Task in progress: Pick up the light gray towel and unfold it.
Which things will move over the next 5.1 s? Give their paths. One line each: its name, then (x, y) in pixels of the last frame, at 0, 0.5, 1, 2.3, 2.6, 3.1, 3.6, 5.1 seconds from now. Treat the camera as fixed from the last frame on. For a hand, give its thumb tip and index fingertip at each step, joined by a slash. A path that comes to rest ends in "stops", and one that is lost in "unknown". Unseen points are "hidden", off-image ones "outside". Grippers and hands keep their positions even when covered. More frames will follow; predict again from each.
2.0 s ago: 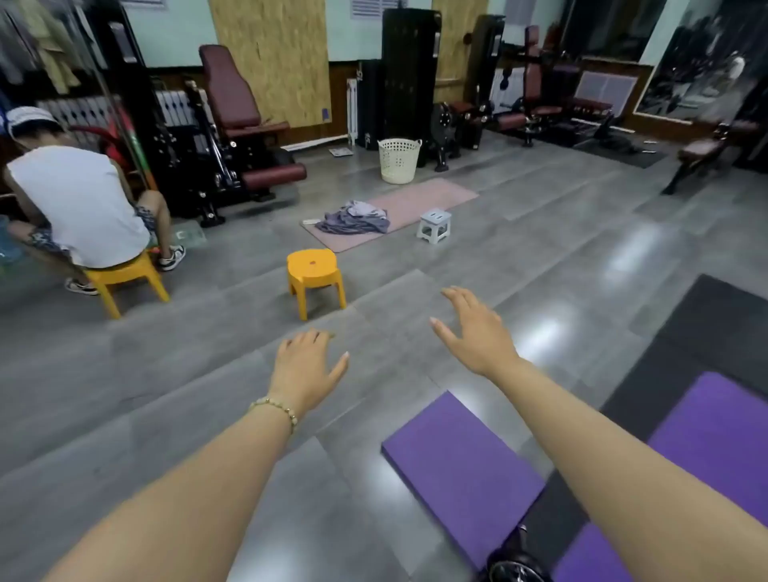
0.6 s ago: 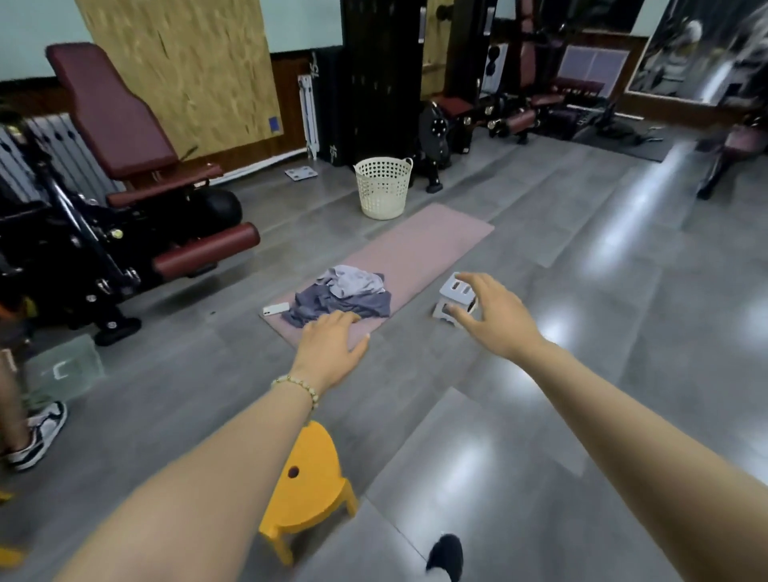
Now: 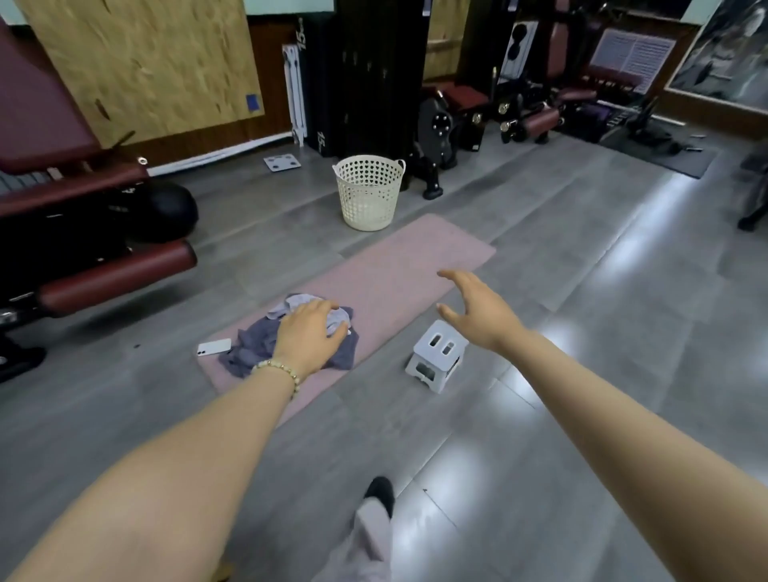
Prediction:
light gray towel: (300, 304) (300, 304) (300, 304) (314, 310) (314, 316) (319, 308) (360, 249) (399, 249)
left hand: (344, 322)/(333, 310) (424, 193)/(413, 195) (393, 178)/(382, 180) (319, 307)/(309, 315) (316, 319)/(311, 322) (314, 299)/(313, 306) (339, 211)/(337, 213) (398, 220)/(395, 223)
right hand: (438, 301)/(440, 269) (477, 193)/(477, 177) (418, 156)/(409, 149) (324, 314)/(330, 314) (324, 320)/(328, 318) (326, 305)/(331, 309) (353, 215)/(351, 219) (409, 211)/(404, 217)

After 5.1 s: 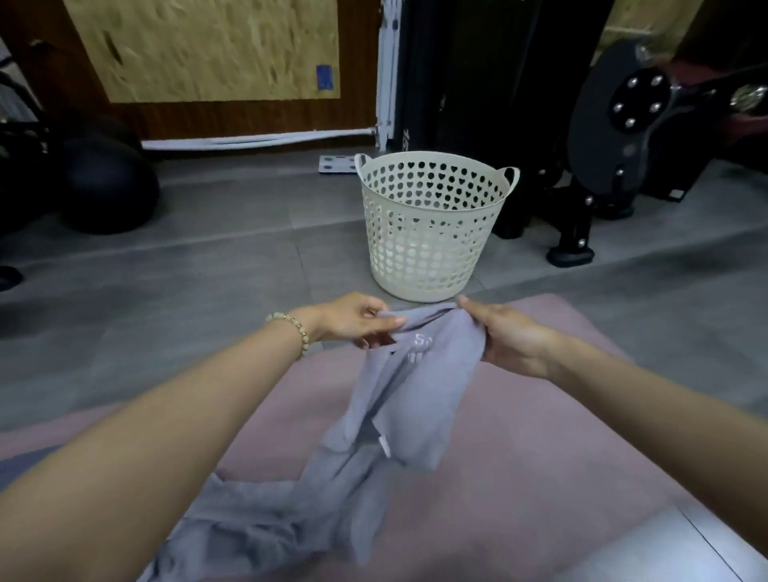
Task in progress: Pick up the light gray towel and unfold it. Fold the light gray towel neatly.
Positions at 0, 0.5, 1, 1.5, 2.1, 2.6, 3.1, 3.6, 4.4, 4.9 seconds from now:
light gray towel: (366, 438) (486, 392) (502, 431) (499, 443) (438, 451) (352, 481) (311, 490) (292, 476) (330, 445) (345, 456)
left hand: (404, 319)/(391, 328) (527, 296)/(525, 300) (522, 375)/(512, 364) (534, 396)/(525, 384) (434, 393)/(423, 387) (210, 468)/(198, 456) (186, 452)/(174, 473) (193, 435)/(203, 457) (224, 497)/(197, 504) (163, 542)/(167, 550)
right hand: (456, 298)/(435, 314) (557, 337)/(542, 353) (575, 389)/(574, 404) (595, 429)/(610, 443) (506, 394)/(512, 382) (286, 443)/(297, 425) (247, 452)/(260, 435) (229, 429)/(246, 431) (258, 513)/(267, 507) (294, 536)/(297, 524)

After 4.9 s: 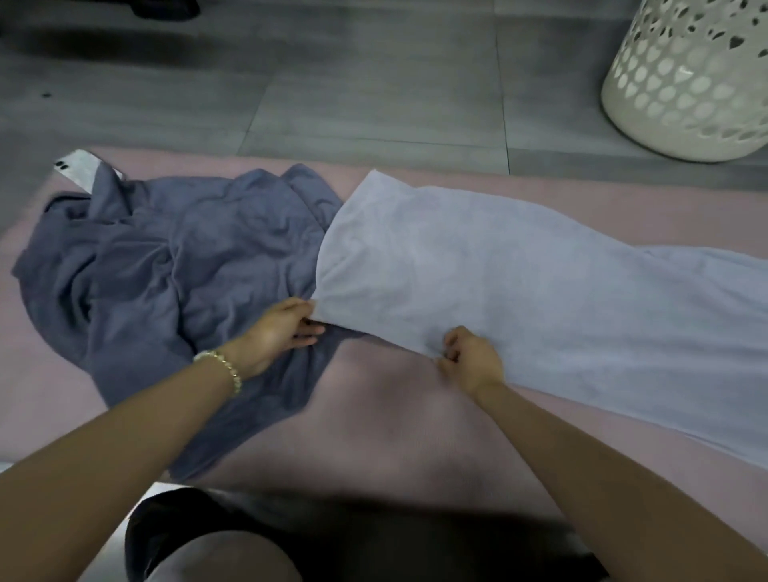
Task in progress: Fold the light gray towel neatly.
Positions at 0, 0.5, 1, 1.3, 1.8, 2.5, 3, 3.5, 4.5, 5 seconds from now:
light gray towel: (534, 300) (574, 309) outside outside outside (733, 344) (708, 385) outside (566, 338) (543, 361)
left hand: (317, 301)/(320, 310) (312, 289)/(315, 301) (652, 174)/(704, 258) outside outside outside outside/(751, 350) outside (573, 268)/(558, 239) (608, 301)/(587, 289)
right hand: (438, 358)/(442, 348) (431, 319)/(426, 333) outside/(656, 266) outside outside outside outside outside (703, 265)/(713, 245) (645, 298)/(634, 311)

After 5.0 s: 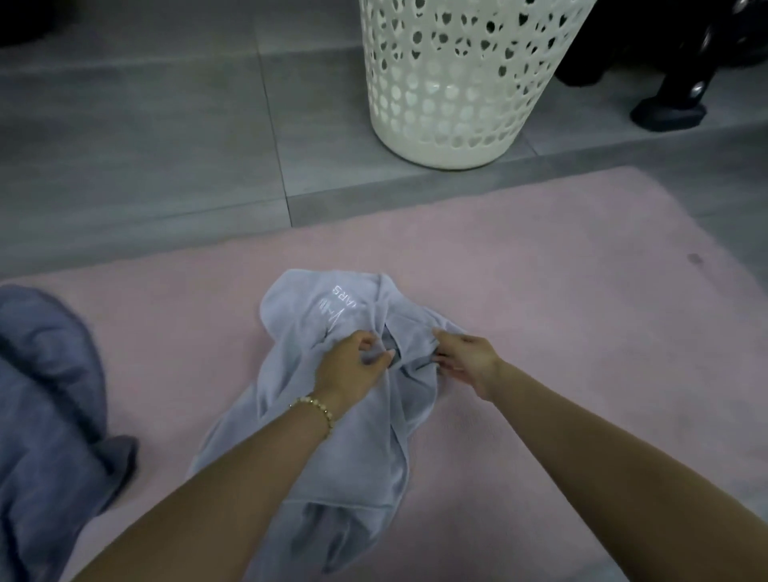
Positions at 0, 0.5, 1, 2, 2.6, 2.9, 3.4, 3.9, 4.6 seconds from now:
light gray towel: (354, 438) (354, 425) (352, 406) (320, 409) (322, 403) (312, 416) (303, 429) (321, 419) (362, 423)
left hand: (394, 351)/(378, 340) (397, 347)/(390, 352) (354, 443)/(353, 407) (284, 275)/(280, 303) (297, 250)/(309, 277) (314, 275)/(331, 281) (319, 254)/(339, 273) (324, 262)/(319, 295) (360, 284)/(360, 308)
right hand: (431, 333)/(431, 345) (481, 347)/(484, 362) (376, 436)/(401, 440) (323, 290)/(341, 308) (325, 284)/(320, 294) (342, 270)/(335, 277) (328, 272)/(321, 273) (435, 278)/(438, 275) (456, 341)/(457, 354)

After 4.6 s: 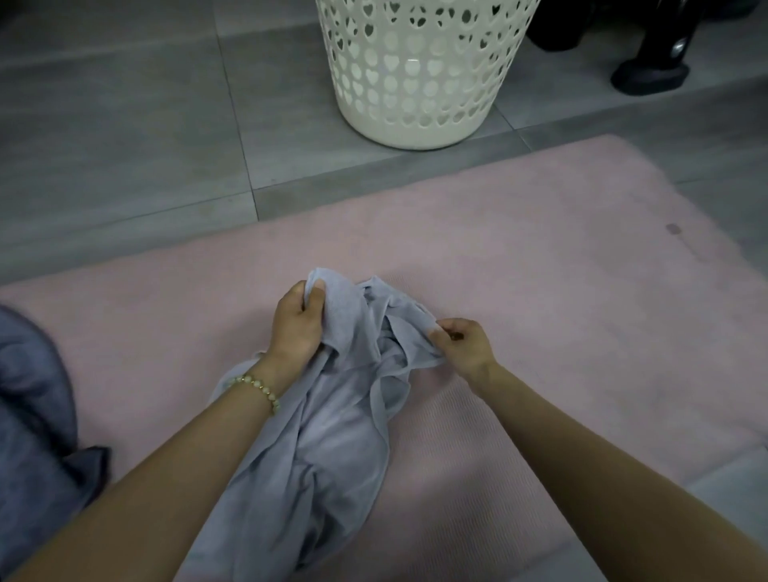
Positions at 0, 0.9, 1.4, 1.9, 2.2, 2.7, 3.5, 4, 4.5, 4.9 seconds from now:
light gray towel: (330, 420) (237, 463) hidden hidden hidden hidden hidden outside (297, 382) (305, 386)
left hand: (319, 279)/(320, 305) (289, 94)/(316, 185) unknown
right hand: (426, 330)/(428, 343) (329, 142)/(303, 108) unknown

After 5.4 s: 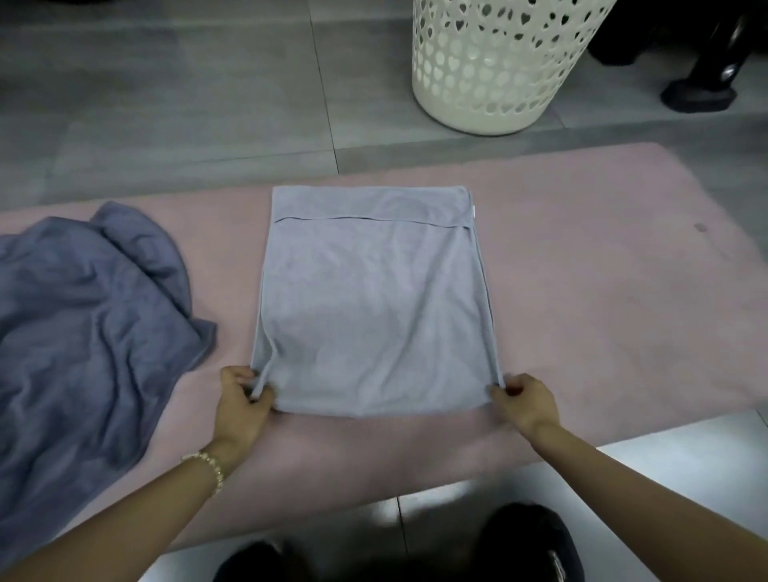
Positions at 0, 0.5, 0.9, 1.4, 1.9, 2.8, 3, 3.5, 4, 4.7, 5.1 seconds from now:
light gray towel: (374, 300) (376, 304) (378, 304) (376, 288) (377, 267) (376, 343) (376, 344) (373, 324) (373, 305) stops
left hand: (271, 387)/(255, 382) (251, 392)/(248, 395) (268, 363)/(263, 373) (244, 331)/(257, 330) (292, 302)/(257, 307) (258, 394)/(256, 388) (284, 345)/(271, 315) (253, 293)/(259, 292) (265, 249)/(258, 253) (270, 326)/(268, 339) (267, 338)/(265, 342)
right hand: (489, 387)/(499, 396) (513, 384)/(512, 390) (494, 366)/(501, 380) (514, 325)/(511, 326) (472, 308)/(488, 311) (484, 387)/(487, 374) (482, 340)/(493, 337) (499, 281)/(503, 289) (473, 237)/(478, 241) (479, 323)/(482, 331) (484, 325)/(489, 342)

